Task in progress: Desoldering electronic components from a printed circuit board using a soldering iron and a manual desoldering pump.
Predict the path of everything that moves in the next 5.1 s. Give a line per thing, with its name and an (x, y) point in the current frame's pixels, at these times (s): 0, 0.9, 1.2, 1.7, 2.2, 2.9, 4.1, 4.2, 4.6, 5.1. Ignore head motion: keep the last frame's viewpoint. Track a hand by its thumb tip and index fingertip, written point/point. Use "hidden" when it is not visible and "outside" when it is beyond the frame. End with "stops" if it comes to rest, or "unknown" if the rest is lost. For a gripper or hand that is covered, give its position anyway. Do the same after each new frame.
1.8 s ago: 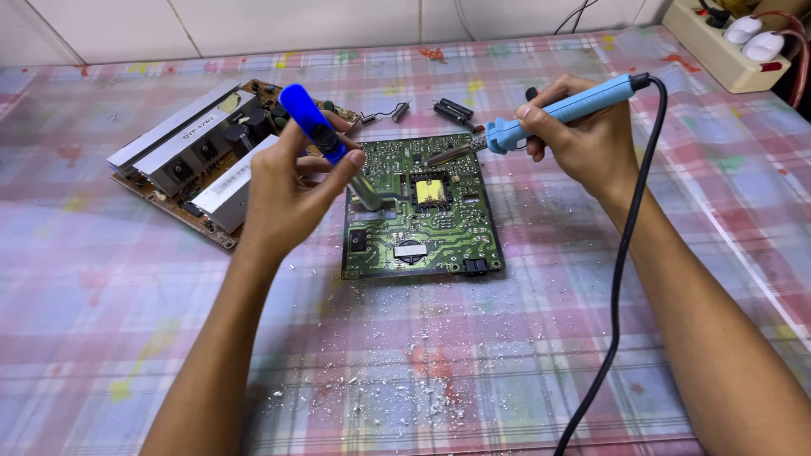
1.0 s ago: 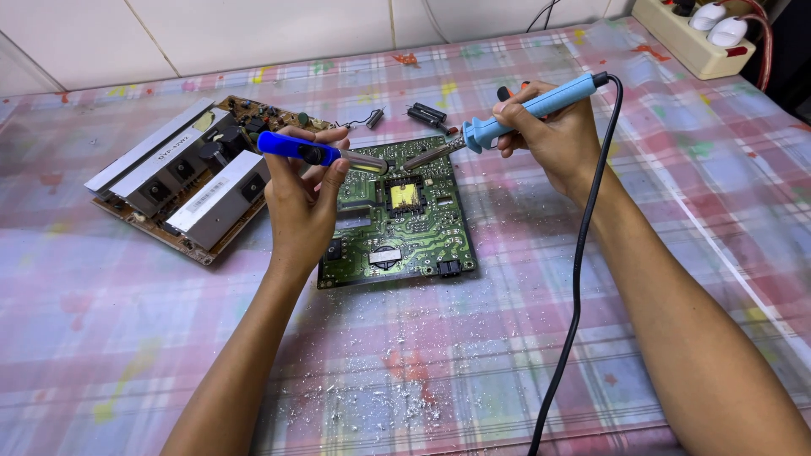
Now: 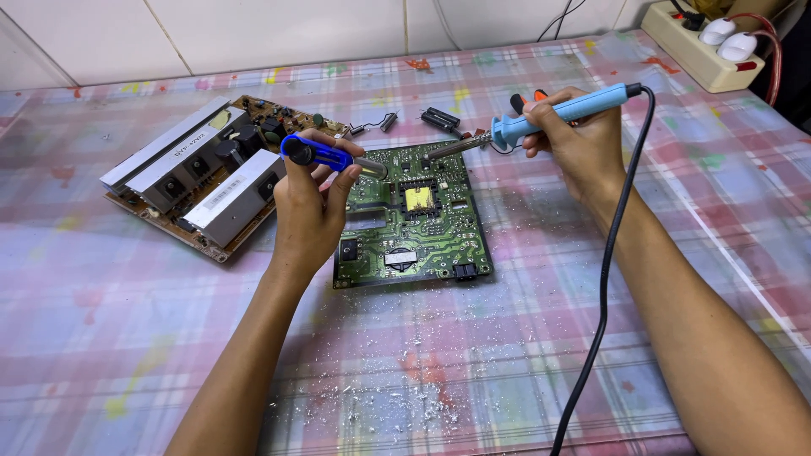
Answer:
light blue soldering iron: (535, 122) (553, 117) (551, 118) (556, 120) (538, 119) (506, 128) (510, 131) stops
blue and silver desoldering pump: (340, 160) (336, 163) (335, 163) (336, 163) (337, 163) (338, 164) (337, 164) (338, 164) (337, 163) (249, 169)
left hand: (356, 163)/(333, 147) (353, 172)/(335, 149) (351, 171)/(333, 147) (352, 172)/(334, 147) (356, 174)/(338, 149) (356, 174)/(340, 153) (356, 174)/(337, 148) (358, 174)/(339, 149) (356, 174)/(337, 145) (185, 130)/(250, 155)
right hand: (527, 108)/(529, 112) (547, 99)/(544, 112) (543, 99)/(544, 115) (548, 103)/(550, 117) (525, 97)/(533, 112) (487, 114)/(493, 116) (494, 118)/(502, 125) stops

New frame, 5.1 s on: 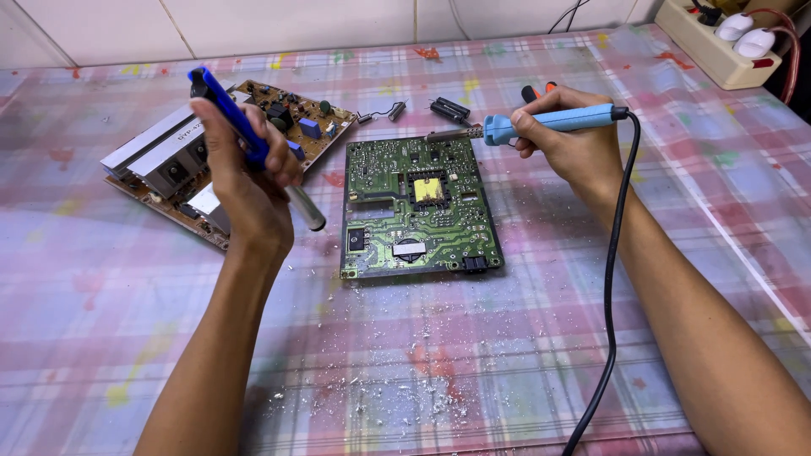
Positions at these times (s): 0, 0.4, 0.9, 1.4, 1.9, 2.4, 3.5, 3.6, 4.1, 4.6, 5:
light blue soldering iron: (527, 125) (527, 126) (538, 124) (538, 122) (539, 117) (544, 113) (545, 115) (545, 114) (539, 116) stops
blue and silver desoldering pump: (260, 155) (248, 165) (285, 106) (385, 66) (371, 81) (366, 83) (383, 85) (375, 84) (363, 82) (361, 82) (357, 84)
left hand: (195, 111)/(260, 140) (175, 114)/(216, 126) (304, 103)/(283, 75) (407, 70)/(381, 29) (389, 75)/(364, 67) (382, 77)/(359, 69) (401, 84)/(380, 70) (393, 81)/(372, 68) (382, 78)/(360, 68) (379, 79)/(357, 65) (374, 81)/(354, 65)
right hand: (511, 114)/(518, 121) (512, 122)/(515, 111) (531, 114)/(535, 114) (533, 112)/(534, 112) (530, 107)/(536, 112) (536, 102)/(539, 108) (536, 104)/(541, 110) (538, 102)/(541, 108) (533, 101)/(534, 110) stops

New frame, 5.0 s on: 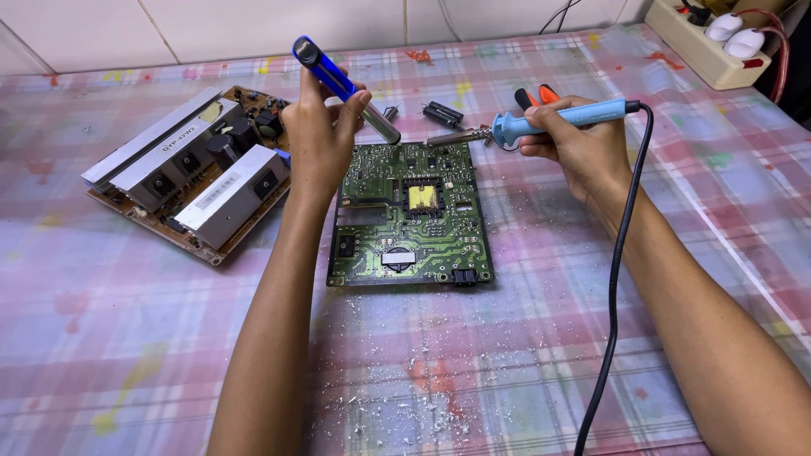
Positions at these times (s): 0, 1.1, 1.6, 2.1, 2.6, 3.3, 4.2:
blue and silver desoldering pump: (348, 92) (304, 87) (279, 91) (370, 70) (378, 90) (386, 90) (397, 93)
left hand: (366, 89)/(345, 72) (238, 35)/(308, 92) (245, 65)/(259, 72) (398, 72)/(381, 38) (399, 88)/(380, 67) (405, 90)/(388, 70) (419, 94)/(401, 74)
right hand: (530, 109)/(530, 119) (531, 113)/(534, 121) (532, 114)/(535, 118) (534, 115)/(536, 110) (537, 117)/(536, 111) (541, 111)/(537, 115) (555, 111)/(560, 120)

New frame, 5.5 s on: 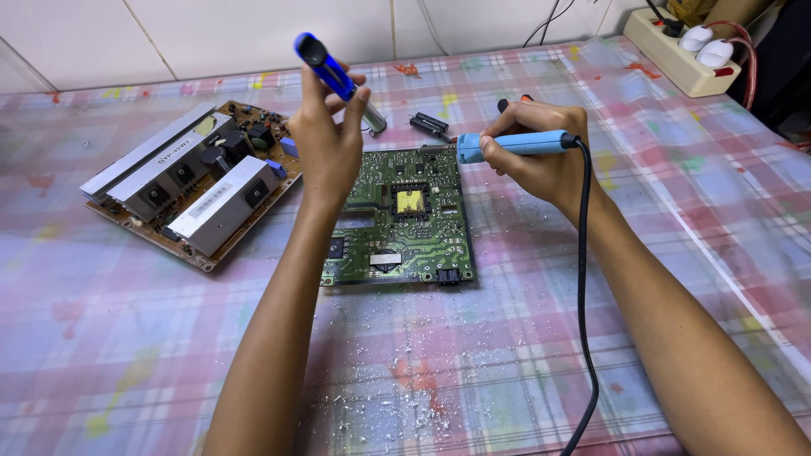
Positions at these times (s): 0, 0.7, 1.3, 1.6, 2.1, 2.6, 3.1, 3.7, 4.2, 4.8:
light blue soldering iron: (497, 146) (489, 148) (490, 153) (488, 156) (481, 131) (447, 149) (435, 160) (435, 161) (433, 164) (413, 175)
blue and silver desoldering pump: (345, 87) (334, 168) (355, 182) (364, 187) (300, 147) (272, 149) (282, 152) stops
left hand: (364, 89)/(348, 69) (357, 180)/(342, 151) (372, 203)/(362, 137) (381, 206)/(375, 143) (328, 157)/(305, 134) (289, 147)/(271, 131) (303, 153)/(284, 138) (304, 153)/(285, 137) stops
right hand: (482, 136)/(487, 146) (471, 137)/(482, 139) (468, 143)/(482, 145) (466, 147)/(480, 149) (466, 125)/(474, 121) (440, 142)/(441, 137) (430, 157)/(431, 149) (429, 159)/(430, 149) (425, 163)/(425, 152) (403, 176)/(406, 169)

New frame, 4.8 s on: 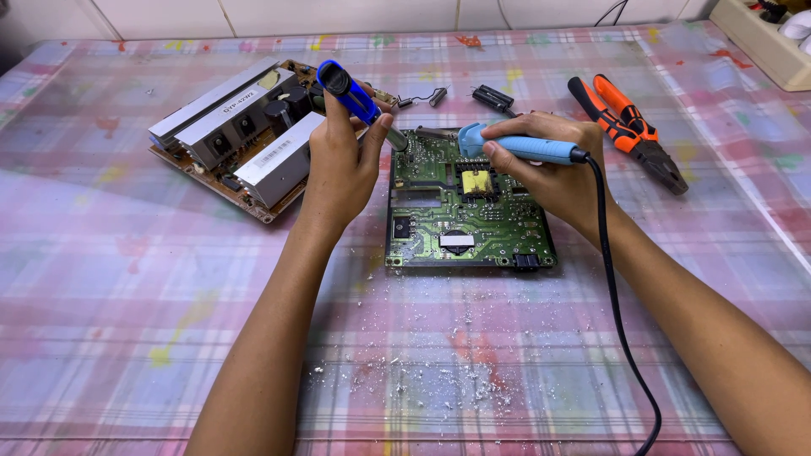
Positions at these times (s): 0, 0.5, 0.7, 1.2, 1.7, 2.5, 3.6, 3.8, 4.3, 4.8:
light blue soldering iron: (494, 143) (495, 145) (498, 140) (498, 143) (502, 141) (503, 137) (505, 137) (504, 136) (512, 133) (514, 132)
blue and silver desoldering pump: (365, 109) (367, 109) (367, 110) (331, 94) (294, 119) (297, 107) (367, 117) stops
left hand: (386, 115)/(372, 94) (386, 116)/(372, 95) (386, 116)/(372, 96) (355, 90)/(332, 80) (225, 61)/(296, 128) (280, 78)/(264, 91) (389, 112)/(362, 71) (389, 112)/(361, 69) (398, 108)/(362, 62) (395, 112)/(364, 68)
right hand: (484, 143)/(487, 137) (483, 154)/(484, 140) (490, 142)/(490, 132) (490, 149)/(491, 139) (491, 144)/(494, 135) (496, 139)/(496, 128) (498, 139)/(497, 127) (498, 138)/(497, 128) (508, 129)/(506, 124) (512, 126)/(510, 120)

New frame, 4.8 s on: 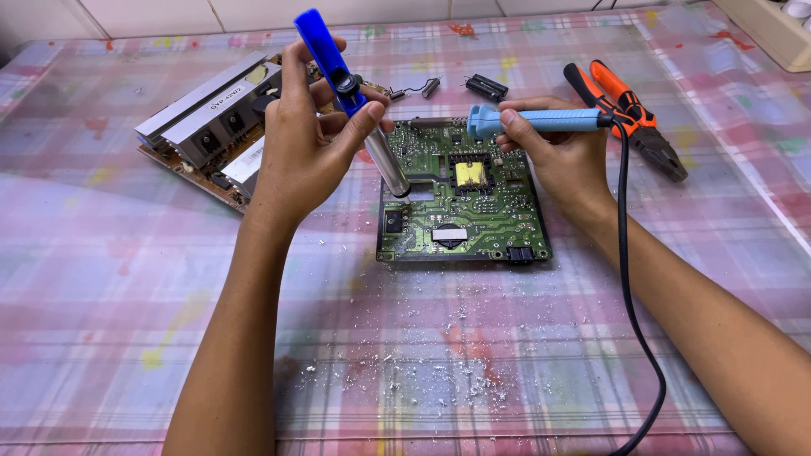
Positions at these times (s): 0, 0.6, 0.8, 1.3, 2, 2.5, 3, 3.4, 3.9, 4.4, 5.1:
light blue soldering iron: (506, 120) (504, 122) (502, 122) (499, 125) (491, 125) (487, 128) (483, 129) (493, 121) (496, 119) (486, 122) (514, 116)
left hand: (380, 103)/(346, 57) (386, 103)/(349, 62) (389, 105)/(352, 62) (391, 105)/(353, 59) (390, 105)/(352, 66) (391, 105)/(353, 57) (391, 105)/(353, 57) (391, 103)/(354, 63) (390, 104)/(353, 63) (393, 106)/(365, 59) (392, 102)/(364, 62)
right hand: (503, 115)/(501, 108) (504, 114)/(501, 110) (500, 115)/(498, 111) (497, 116)/(494, 116) (480, 120)/(484, 118) (476, 121)/(480, 121) (474, 127)/(476, 123) (484, 109)/(489, 117) (488, 103)/(492, 113) (474, 115)/(478, 116) (514, 106)/(516, 98)

